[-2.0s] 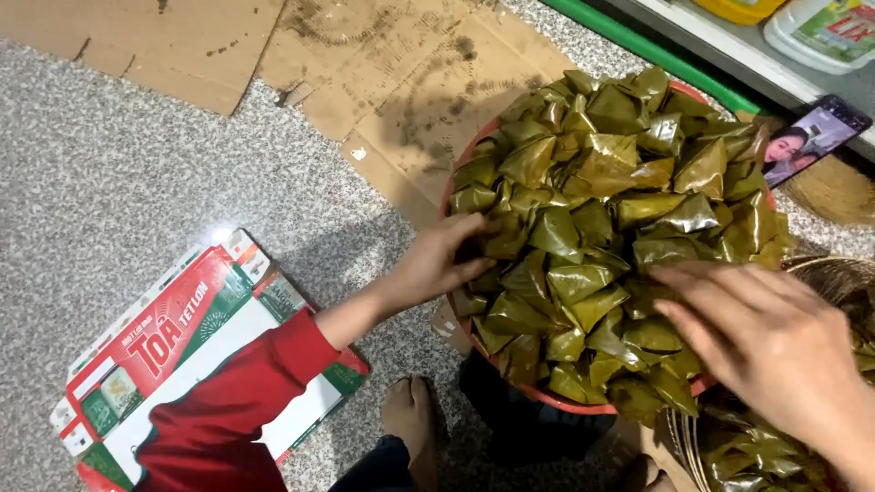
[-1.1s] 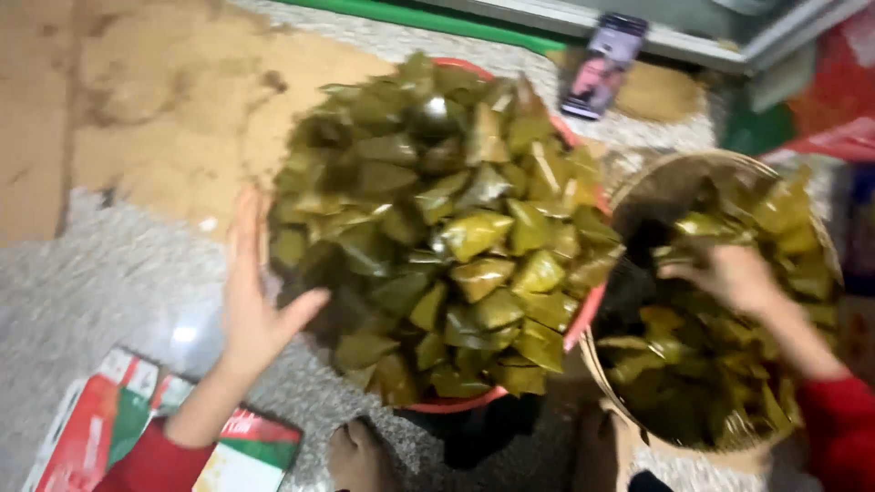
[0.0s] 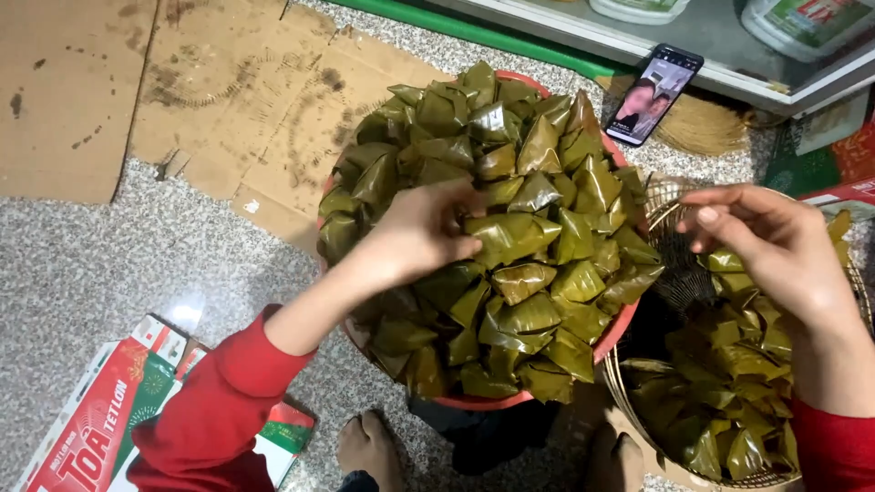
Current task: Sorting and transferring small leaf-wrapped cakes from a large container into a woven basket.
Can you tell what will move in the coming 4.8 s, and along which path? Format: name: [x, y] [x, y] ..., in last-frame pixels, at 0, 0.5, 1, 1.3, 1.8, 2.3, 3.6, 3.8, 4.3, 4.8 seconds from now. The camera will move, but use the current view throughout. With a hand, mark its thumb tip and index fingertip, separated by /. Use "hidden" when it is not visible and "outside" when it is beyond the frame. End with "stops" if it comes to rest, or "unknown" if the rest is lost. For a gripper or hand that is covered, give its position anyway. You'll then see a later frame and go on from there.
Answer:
leaf-wrapped cake: hidden [734, 261] [716, 252] [665, 290] [639, 161] [515, 149] [497, 171] stops
leaf-wrapped cake: hidden hidden hidden hidden hidden hidden [671, 310] [657, 300] [702, 307] [655, 320]
left hand: [480, 249]/[488, 214] [514, 276]/[495, 258] [571, 265]/[587, 236] [648, 336]/[664, 216] [590, 209]/[611, 126] [477, 155]/[506, 153] [639, 349]/[652, 264] [630, 340]/[650, 280] [665, 333]/[697, 257] [598, 355]/[599, 329]
right hand: [701, 220]/[683, 202] [724, 266]/[744, 248] [740, 258]/[740, 254] [705, 286]/[685, 263] [605, 211]/[682, 104] [663, 179]/[690, 106] [681, 342]/[681, 289] [666, 340]/[677, 261] [689, 351]/[704, 277] [665, 346]/[644, 299]

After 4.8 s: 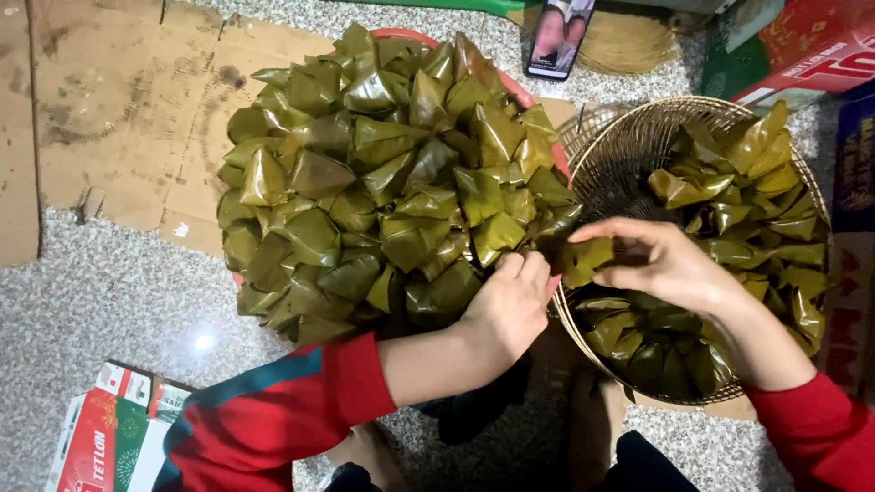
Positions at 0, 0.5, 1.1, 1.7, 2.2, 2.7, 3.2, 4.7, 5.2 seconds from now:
leaf-wrapped cake: [585, 260] [548, 256] [538, 263] [542, 262] hidden hidden hidden hidden hidden
leaf-wrapped cake: [682, 187] [682, 187] [682, 187] [682, 187] [682, 187] [672, 173] [591, 298] [578, 215] [486, 236]
left hand: [540, 306]/[541, 279] [532, 310]/[530, 309] [528, 317]/[522, 317] [499, 284]/[521, 274] [516, 313]/[541, 263] [501, 326]/[566, 293] [564, 332]/[552, 239] [483, 214]/[492, 177] [448, 222]/[487, 175]
right hand: [599, 284]/[572, 241] [563, 263]/[562, 230] [540, 291]/[539, 249] [546, 288]/[546, 251] [616, 238]/[613, 211] [654, 196]/[676, 182] [590, 333]/[593, 286] [600, 224]/[587, 182] [509, 247]/[509, 213]

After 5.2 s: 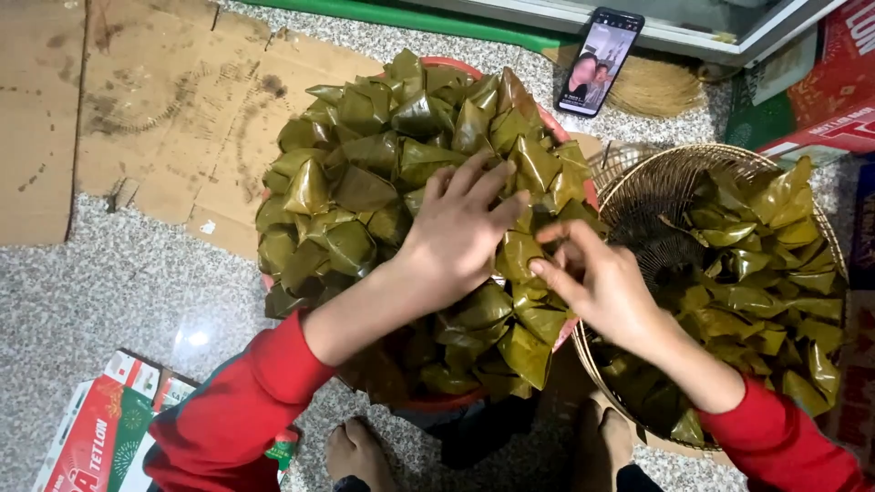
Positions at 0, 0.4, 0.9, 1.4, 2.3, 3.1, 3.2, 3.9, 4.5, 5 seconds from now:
dark leaf-wrapped cake: hidden hidden [729, 195] [719, 191] [487, 146] [474, 131] [476, 130] [545, 206] [584, 208] [660, 158]
leaf-wrapped cake: hidden hidden hidden [694, 209] [601, 209] [535, 172] [522, 174] hidden hidden hidden
left hand: [481, 243]/[524, 202] [491, 266]/[526, 228] [527, 247]/[570, 214] [536, 264]/[566, 229] [452, 157]/[471, 155] [455, 155]/[461, 140] [458, 159]/[466, 148] [535, 237]/[537, 163] [549, 236]/[556, 175] [563, 208]/[576, 134]
right hand: [537, 273]/[540, 239] [651, 215]/[639, 190] [720, 214]/[755, 195] [715, 202]/[727, 193] [624, 189]/[633, 158] [526, 198]/[539, 148] [514, 203]/[542, 131] [546, 238]/[559, 153] [573, 236]/[578, 175] [638, 202]/[681, 122]

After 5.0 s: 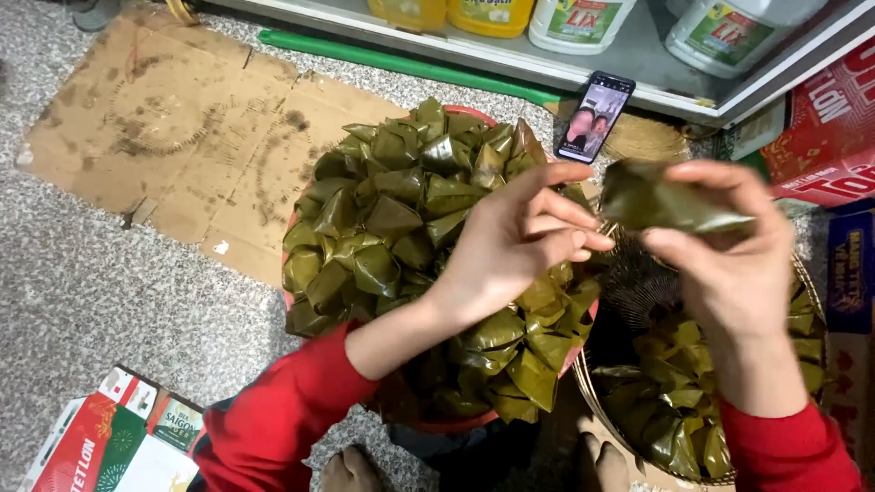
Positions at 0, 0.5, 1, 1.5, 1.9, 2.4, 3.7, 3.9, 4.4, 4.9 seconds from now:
dark leaf-wrapped cake: [663, 202] [597, 246] [564, 232] hidden hidden hidden hidden hidden hidden hidden
leaf-wrapped cake: hidden hidden hidden [767, 233] [777, 232] [772, 245] [608, 306] [523, 302] [506, 295] [533, 268]
left hand: [583, 241]/[594, 179] [514, 228]/[529, 192] [517, 241]/[531, 211] [549, 263]/[593, 228] [580, 262]/[617, 199] [651, 389]/[678, 353] [625, 331]/[633, 312] [545, 318]/[555, 306] [517, 289]/[535, 282] [513, 291]/[542, 303]
right hand: [646, 238]/[680, 174] [619, 269]/[607, 229] [567, 260]/[574, 239] [583, 254]/[585, 236] [757, 230]/[808, 212] [759, 244]/[773, 238] [761, 417]/[751, 346] [582, 398]/[593, 331] [520, 371]/[528, 340] [547, 322]/[552, 299]

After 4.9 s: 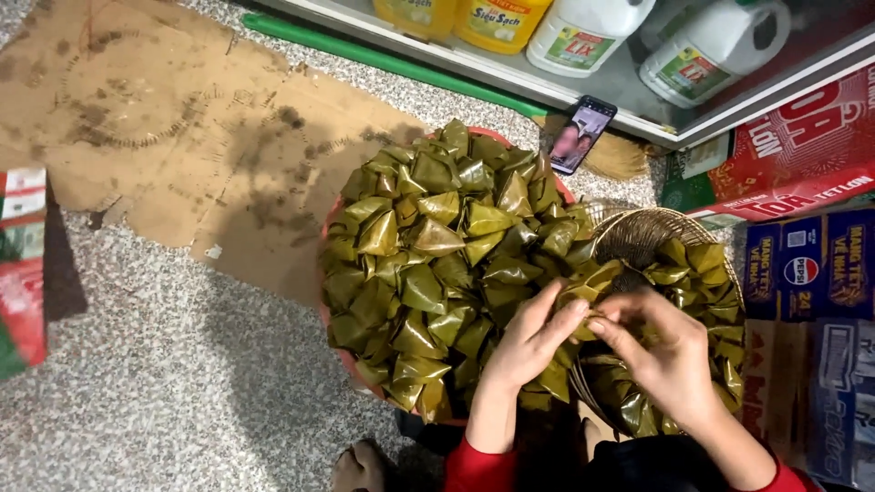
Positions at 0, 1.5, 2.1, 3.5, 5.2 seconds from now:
leaf-wrapped cake: [591, 287] [594, 343] [553, 353] hidden hidden
leaf-wrapped cake: hidden hidden hidden [666, 250] [675, 297]
left hand: [580, 308]/[590, 314] [543, 340]/[538, 289] [539, 331]/[527, 295] [684, 372]/[681, 352] [641, 292]/[684, 248]
right hand: [596, 330]/[600, 311] [595, 377]/[610, 325] [544, 379]/[562, 344] [670, 264]/[677, 240] unknown

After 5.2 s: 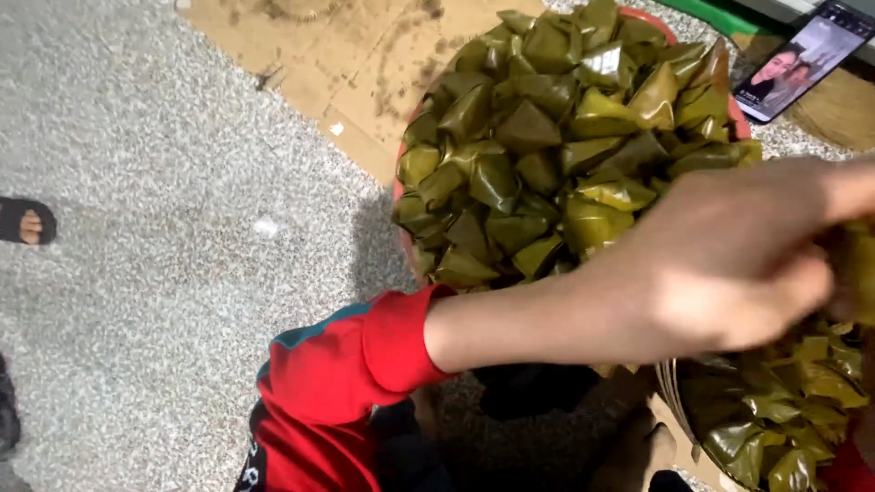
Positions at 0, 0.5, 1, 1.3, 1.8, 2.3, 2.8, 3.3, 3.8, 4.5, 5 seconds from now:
leaf-wrapped cake: [855, 267] [786, 303] [613, 324] [549, 334] [536, 337] [540, 339] hidden hidden hidden hidden hidden
leaf-wrapped cake: hidden hidden hidden hidden hidden hidden hidden outside [844, 277] [707, 198] [541, 300]
left hand: [791, 245]/outside [644, 351]/[686, 227] [516, 321]/[529, 309] [513, 328]/[520, 320] [506, 320]/[510, 320] [513, 356]/[526, 324] [553, 352]/[585, 339] [586, 374]/[634, 361] [700, 375]/[762, 328] [655, 228]/[686, 167] [515, 304]/[539, 265]

